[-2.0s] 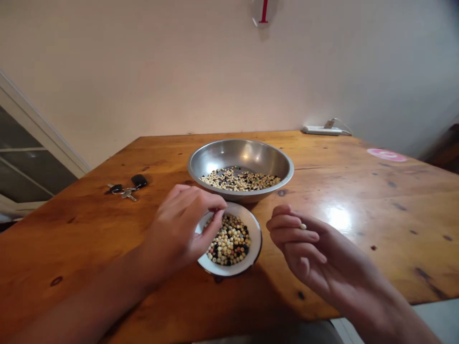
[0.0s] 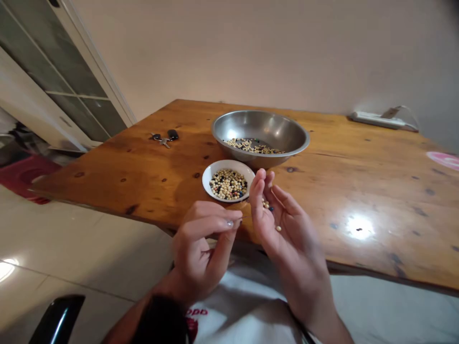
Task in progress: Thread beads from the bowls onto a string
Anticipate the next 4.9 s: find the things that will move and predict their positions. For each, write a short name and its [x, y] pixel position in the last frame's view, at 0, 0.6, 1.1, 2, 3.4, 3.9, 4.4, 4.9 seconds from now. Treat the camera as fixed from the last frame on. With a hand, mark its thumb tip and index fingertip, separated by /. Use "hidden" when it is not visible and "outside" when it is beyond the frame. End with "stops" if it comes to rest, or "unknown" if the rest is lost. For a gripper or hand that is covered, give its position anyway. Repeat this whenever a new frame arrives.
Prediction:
small handful of cream and black beads: [268, 207] [273, 218] [271, 219] [270, 219] [267, 219] [269, 214] [254, 209] hidden
right hand: [270, 192]/[273, 175] [290, 203]/[287, 185] [284, 204]/[281, 185] [284, 203]/[276, 186] [280, 202]/[270, 185] [281, 199]/[279, 187] [272, 196]/[275, 193] [269, 217]/[272, 204]

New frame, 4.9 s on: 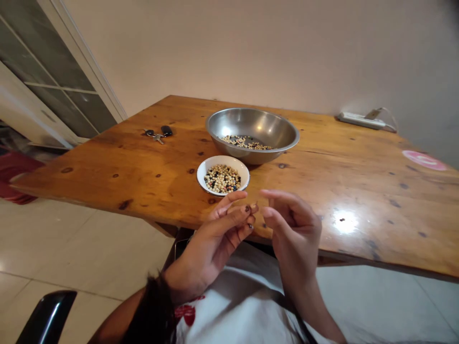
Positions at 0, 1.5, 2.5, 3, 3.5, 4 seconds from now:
small handful of cream and black beads: hidden [274, 191] [256, 211] [264, 213] [169, 174] [178, 175]
left hand: [245, 209]/[244, 195] [226, 172]/[234, 165] [256, 178]/[265, 169] [263, 181]/[276, 164] [161, 148]/[170, 130] [172, 150]/[181, 132]
right hand: [261, 207]/[264, 194] [286, 177]/[281, 165] [318, 185]/[311, 126] [383, 197]/[379, 143] [217, 176]/[213, 178] [210, 179]/[207, 180]

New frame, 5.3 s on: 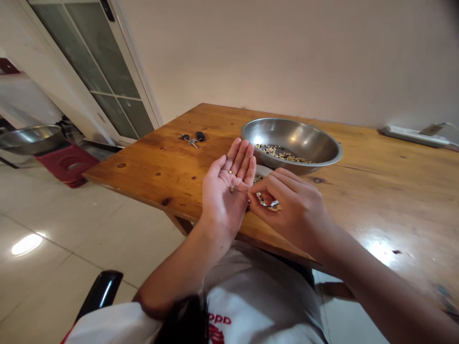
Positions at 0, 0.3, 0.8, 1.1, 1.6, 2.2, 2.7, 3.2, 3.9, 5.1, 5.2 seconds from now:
left hand: [228, 156]/[239, 139] [227, 157]/[238, 140] [229, 158]/[240, 140] [229, 157]/[239, 140] [230, 159]/[238, 145] [243, 145]/[248, 144] [265, 151]/[267, 150] [266, 162]/[265, 166] [229, 138]/[245, 133] [257, 137]/[266, 124] [258, 137]/[267, 124]
right hand: [254, 189]/[256, 199] [254, 189]/[255, 200] [253, 190]/[255, 200] [253, 192]/[256, 202] [250, 192]/[250, 195] [270, 158]/[274, 172] [266, 163]/[266, 168] [261, 175]/[259, 170] [261, 172]/[259, 175] [270, 165]/[275, 177] [282, 163]/[285, 176]

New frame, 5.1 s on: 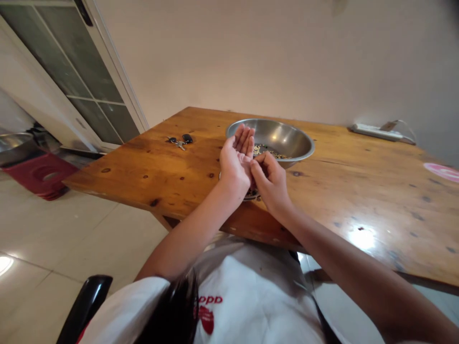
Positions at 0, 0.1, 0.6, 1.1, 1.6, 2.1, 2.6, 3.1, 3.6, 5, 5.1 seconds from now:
small handful of cream and black beads: hidden hidden hidden [246, 160] [236, 167] [234, 170] [238, 171] [239, 172] [239, 172] hidden hidden
left hand: [238, 135]/[245, 124] [239, 136]/[245, 124] [241, 135]/[243, 127] [247, 134]/[263, 127] [233, 149]/[253, 138] [239, 158]/[252, 142] [235, 152]/[259, 146] [237, 152]/[263, 147] [238, 152]/[264, 148] [251, 151]/[266, 148] [253, 147]/[266, 148]
right hand: [250, 160]/[255, 171] [259, 158]/[262, 169] [302, 157]/[296, 167] [270, 166]/[271, 176] [244, 177]/[248, 188] [247, 171]/[246, 181] [248, 171]/[246, 180] [249, 172]/[250, 183] [252, 170]/[251, 180] [245, 179]/[243, 182] [246, 174]/[244, 177]

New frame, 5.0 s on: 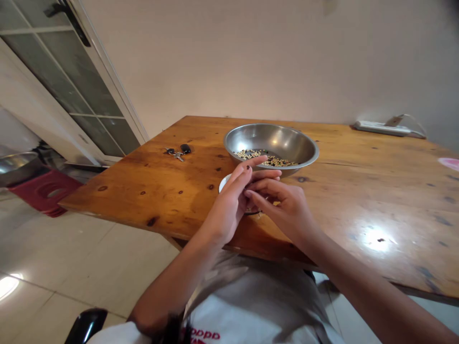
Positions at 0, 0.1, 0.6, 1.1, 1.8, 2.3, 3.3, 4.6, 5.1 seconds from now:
left hand: [252, 166]/[267, 160] [254, 160]/[268, 159] [266, 164]/[275, 150] [250, 166]/[254, 169] [248, 161]/[235, 168] [235, 150]/[226, 159] [251, 169]/[255, 167] [229, 150]/[230, 146] [221, 156]/[225, 149]
right hand: [247, 194]/[245, 197] [247, 189]/[246, 191] [248, 175]/[241, 172] [246, 176]/[244, 177] [245, 179]/[245, 179] [243, 184]/[243, 184] [251, 174]/[254, 177] [291, 150]/[272, 174] [265, 153]/[263, 154]

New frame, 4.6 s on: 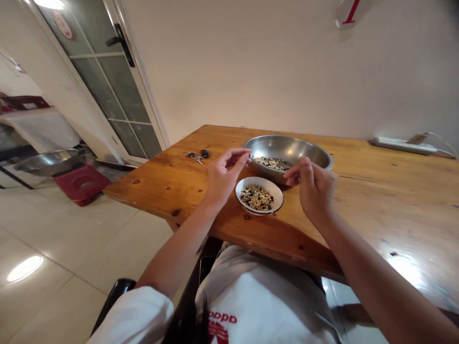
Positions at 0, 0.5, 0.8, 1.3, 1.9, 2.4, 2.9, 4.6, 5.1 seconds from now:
left hand: [249, 155]/[250, 152] [242, 160]/[246, 154] [239, 161]/[244, 157] [238, 164]/[241, 162] [249, 165]/[251, 167] [250, 166]/[255, 167] [249, 167]/[254, 165] [237, 155]/[236, 156] [235, 154]/[235, 155]
right hand: [304, 158]/[286, 178] [279, 161]/[277, 162] [281, 172]/[276, 178] [287, 152]/[284, 155] [276, 158]/[274, 161] unknown

